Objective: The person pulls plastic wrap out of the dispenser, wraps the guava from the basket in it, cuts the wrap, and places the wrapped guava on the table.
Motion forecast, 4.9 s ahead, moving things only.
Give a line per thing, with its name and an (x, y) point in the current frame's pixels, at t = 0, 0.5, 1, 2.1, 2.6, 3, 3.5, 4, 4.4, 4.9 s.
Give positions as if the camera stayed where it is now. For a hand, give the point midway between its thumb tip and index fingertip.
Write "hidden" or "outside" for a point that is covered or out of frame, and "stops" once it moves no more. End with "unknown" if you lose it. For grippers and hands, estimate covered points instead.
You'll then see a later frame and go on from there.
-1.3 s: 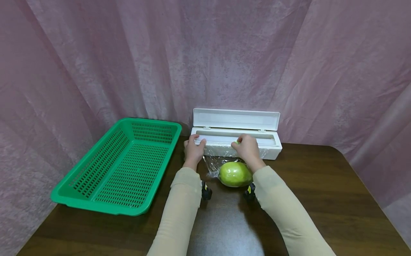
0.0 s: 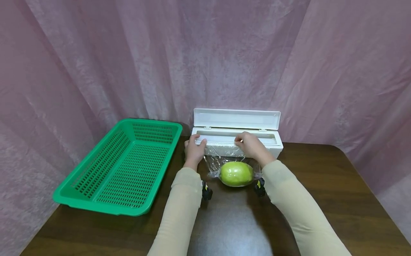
small green slide cutter: (239, 142) (240, 142) (241, 142) (243, 142) (251, 142) (256, 144) stops
right hand: (233, 143) (234, 142) (235, 143) (237, 143) (245, 143) (251, 144) stops

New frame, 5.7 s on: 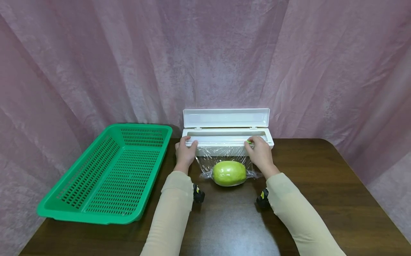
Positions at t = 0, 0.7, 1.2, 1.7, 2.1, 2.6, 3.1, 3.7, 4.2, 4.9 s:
small green slide cutter: (250, 142) (252, 142) (252, 142) (252, 141) (253, 141) (253, 141) (254, 142) (255, 142) (255, 142) (259, 142)
right hand: (244, 141) (245, 141) (247, 141) (247, 142) (247, 142) (248, 141) (249, 142) (249, 142) (251, 142) (254, 142)

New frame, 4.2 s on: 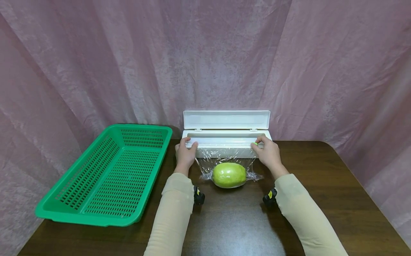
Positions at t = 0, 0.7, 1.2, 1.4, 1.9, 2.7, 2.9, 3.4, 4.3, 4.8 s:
small green slide cutter: (256, 144) (259, 143) (260, 145) (261, 145) (263, 144) (266, 144) (266, 144) (268, 144) stops
left hand: (192, 140) (192, 140) (192, 140) (192, 140) (192, 140) (192, 140) (192, 140) (192, 140) (191, 139) (182, 139)
right hand: (252, 143) (254, 143) (255, 144) (256, 144) (257, 144) (260, 144) (261, 143) (262, 143) (269, 142) (261, 148)

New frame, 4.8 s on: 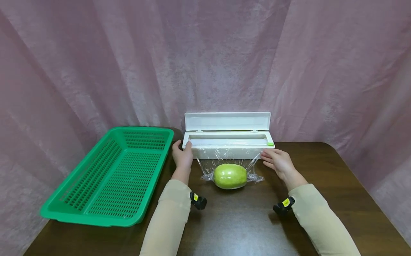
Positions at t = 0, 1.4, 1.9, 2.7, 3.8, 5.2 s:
clear plastic wrap sheet: (229, 161) (230, 163) (230, 167) (231, 173) stops
left hand: (183, 141) (195, 153) (193, 161) (195, 171) (233, 174) (228, 173)
right hand: (262, 149) (263, 149) (267, 158) (264, 174) (254, 171) (244, 175)

